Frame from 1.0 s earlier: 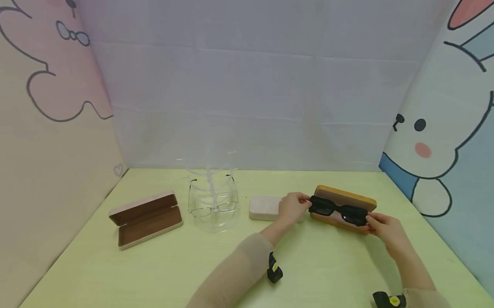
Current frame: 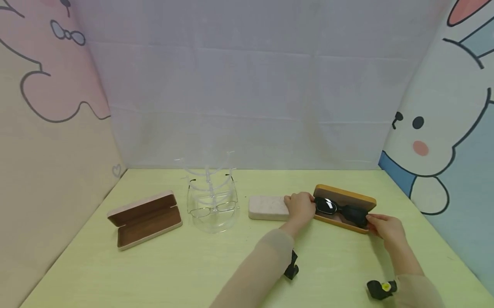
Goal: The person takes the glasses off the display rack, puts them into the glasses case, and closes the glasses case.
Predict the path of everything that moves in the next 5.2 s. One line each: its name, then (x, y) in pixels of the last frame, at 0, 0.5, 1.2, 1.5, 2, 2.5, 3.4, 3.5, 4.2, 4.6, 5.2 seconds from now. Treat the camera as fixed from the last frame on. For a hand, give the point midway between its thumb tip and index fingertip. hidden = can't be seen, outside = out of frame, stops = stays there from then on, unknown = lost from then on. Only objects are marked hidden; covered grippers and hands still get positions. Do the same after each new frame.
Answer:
left hand: (313, 202) (312, 205) (318, 187) (319, 187) (319, 191) (321, 195) (319, 206) (319, 207) (320, 211) (310, 211) (274, 208)
right hand: (367, 217) (368, 218) (373, 194) (370, 197) (368, 202) (369, 209) (367, 217) (367, 218) (365, 218) (351, 214) (316, 204)

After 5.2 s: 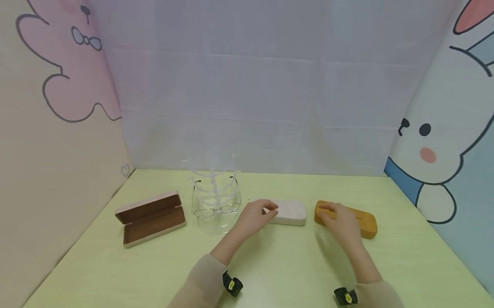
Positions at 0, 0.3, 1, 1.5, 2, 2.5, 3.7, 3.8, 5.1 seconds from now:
thin metal-framed glasses: (217, 210) (217, 210) (217, 210) (217, 210) (217, 210) (217, 208) (233, 228) (236, 229) (263, 200)
left hand: (276, 210) (259, 208) (213, 209) (189, 205) (191, 210) (190, 210) (204, 232) (206, 235) (235, 195)
right hand: (319, 208) (299, 204) (260, 207) (246, 201) (240, 200) (239, 197) (257, 207) (260, 209) (291, 191)

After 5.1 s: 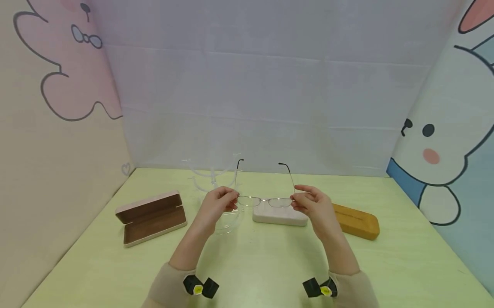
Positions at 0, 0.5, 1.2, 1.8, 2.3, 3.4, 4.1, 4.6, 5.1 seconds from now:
thin metal-framed glasses: (265, 201) (265, 201) (263, 202) (262, 203) (262, 205) (268, 206) (264, 206) (240, 219) (217, 225)
left hand: (237, 196) (237, 195) (236, 194) (235, 193) (236, 194) (242, 204) (239, 205) (214, 217) (190, 225)
right hand: (293, 192) (292, 192) (288, 195) (286, 202) (286, 203) (292, 196) (288, 197) (264, 211) (241, 220)

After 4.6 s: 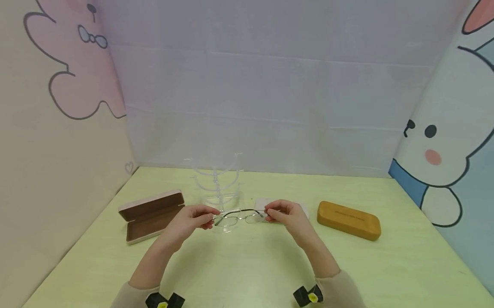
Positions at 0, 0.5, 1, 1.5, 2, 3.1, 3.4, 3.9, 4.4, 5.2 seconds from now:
thin metal-framed glasses: (241, 218) (218, 223) (199, 225) (181, 225) (163, 221) (159, 221) stops
left hand: (215, 216) (192, 223) (172, 222) (155, 223) (140, 220) (133, 226) (133, 225) (134, 224) (122, 209) (128, 209)
right hand: (265, 210) (242, 219) (222, 222) (203, 222) (188, 215) (180, 211) (179, 211) (180, 211) (176, 196) (175, 198)

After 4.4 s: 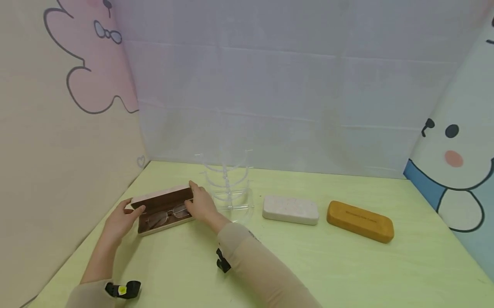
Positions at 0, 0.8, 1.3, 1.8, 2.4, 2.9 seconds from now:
left hand: (134, 202) (140, 202) (143, 208) (143, 212) (147, 223) (153, 215)
right hand: (186, 191) (185, 193) (186, 198) (187, 204) (189, 212) (193, 214)

